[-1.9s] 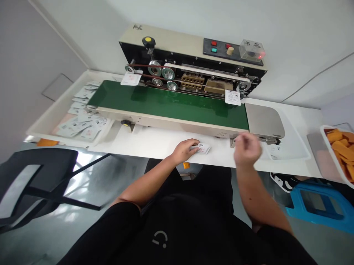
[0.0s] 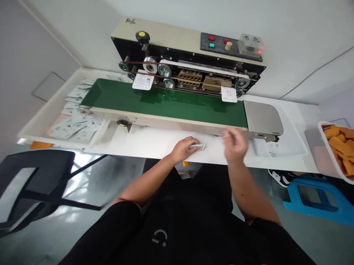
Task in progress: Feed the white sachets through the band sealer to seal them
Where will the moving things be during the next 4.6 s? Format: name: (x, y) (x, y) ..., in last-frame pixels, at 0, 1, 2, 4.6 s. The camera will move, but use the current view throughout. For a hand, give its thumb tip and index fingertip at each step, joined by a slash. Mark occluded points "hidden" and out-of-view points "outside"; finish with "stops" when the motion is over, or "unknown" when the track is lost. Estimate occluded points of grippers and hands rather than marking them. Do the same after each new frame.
white sachet: (197, 146) (202, 144) (238, 122) (155, 83)

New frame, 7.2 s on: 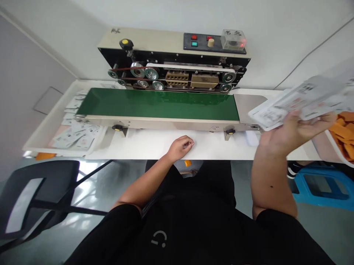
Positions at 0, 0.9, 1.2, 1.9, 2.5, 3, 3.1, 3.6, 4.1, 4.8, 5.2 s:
white sachet: hidden hidden hidden hidden hidden hidden hidden hidden (206, 137) (216, 130) (241, 92)
left hand: (192, 144)/(193, 145) (194, 146)/(191, 135) (194, 148)/(189, 131) (194, 151)/(195, 139) (194, 149)/(192, 133) (193, 147)/(193, 133) (193, 147)/(193, 133) (195, 149)/(193, 135) (193, 146)/(192, 139) stops

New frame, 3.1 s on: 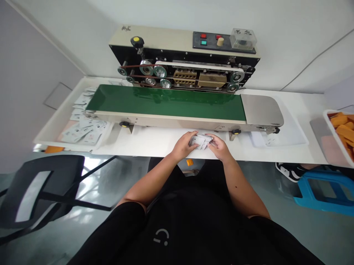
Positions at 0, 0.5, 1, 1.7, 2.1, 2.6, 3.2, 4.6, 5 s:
stack of white sachets: (201, 141) (198, 141) (197, 141) (197, 141) (197, 140) (197, 140) (198, 141) (195, 138) (193, 138)
white sachet: hidden hidden (216, 135) (231, 126) (253, 91) (234, 89) (151, 54) stops
white sachet: hidden hidden hidden hidden hidden hidden hidden (207, 136) (238, 124)
right hand: (206, 144)/(206, 135) (204, 141)/(205, 140) (220, 137)/(221, 137) (243, 132)/(247, 128) (258, 101)/(263, 98) (242, 94)/(244, 92) (206, 143)/(203, 139) (211, 139)/(209, 142) (243, 129)/(239, 130)

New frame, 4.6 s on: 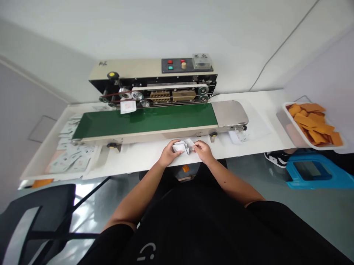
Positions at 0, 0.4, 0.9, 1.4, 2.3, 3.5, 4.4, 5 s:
white sachet: (190, 144) (209, 130) (214, 102) (198, 101) (198, 101) (198, 101) (198, 101) hidden
white sachet: hidden hidden hidden hidden (179, 144) (200, 90) (101, 90) (101, 90)
white sachet: hidden hidden hidden hidden hidden hidden (189, 150) (196, 140)
right hand: (193, 146)/(193, 148) (214, 134)/(213, 135) (216, 107)/(217, 108) (209, 100)/(209, 100) (188, 151)/(187, 151) (211, 103)/(208, 101) (188, 153)/(188, 153) (201, 139)/(202, 143)

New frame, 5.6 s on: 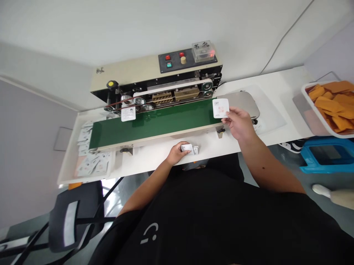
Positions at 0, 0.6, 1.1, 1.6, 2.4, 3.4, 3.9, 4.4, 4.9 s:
white sachet: (221, 108) (205, 97) (88, 124) (88, 124) (88, 124) (88, 124) (88, 124) hidden hidden
white sachet: hidden hidden (197, 149) (197, 149) (196, 151) (217, 99) (199, 99) (106, 122) (106, 122)
white sachet: hidden hidden hidden hidden hidden hidden hidden (195, 151) (203, 140)
right hand: (225, 113)/(226, 110) (214, 96)/(214, 94) (197, 153)/(194, 146) (197, 150)/(199, 152) (196, 151)/(198, 152) (226, 105)/(229, 104) (208, 102)/(209, 100) (196, 154)/(194, 150) (209, 139)/(211, 141)

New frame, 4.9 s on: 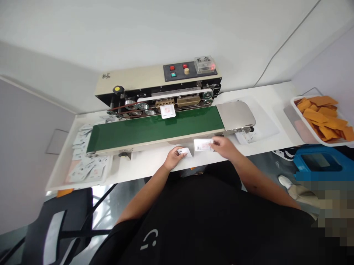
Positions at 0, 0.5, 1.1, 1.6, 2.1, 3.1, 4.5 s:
white sachet: (203, 145) (226, 107) (203, 106) (185, 109) (185, 109) (185, 109) hidden
white sachet: (185, 152) (185, 153) (186, 153) (186, 157) (194, 142) (194, 108) (194, 108)
right hand: (209, 145)/(211, 146) (229, 113)/(231, 112) (209, 112)/(209, 110) (191, 162)/(190, 159) (202, 144)/(201, 144) (271, 104)/(271, 97) (242, 127)/(245, 124)

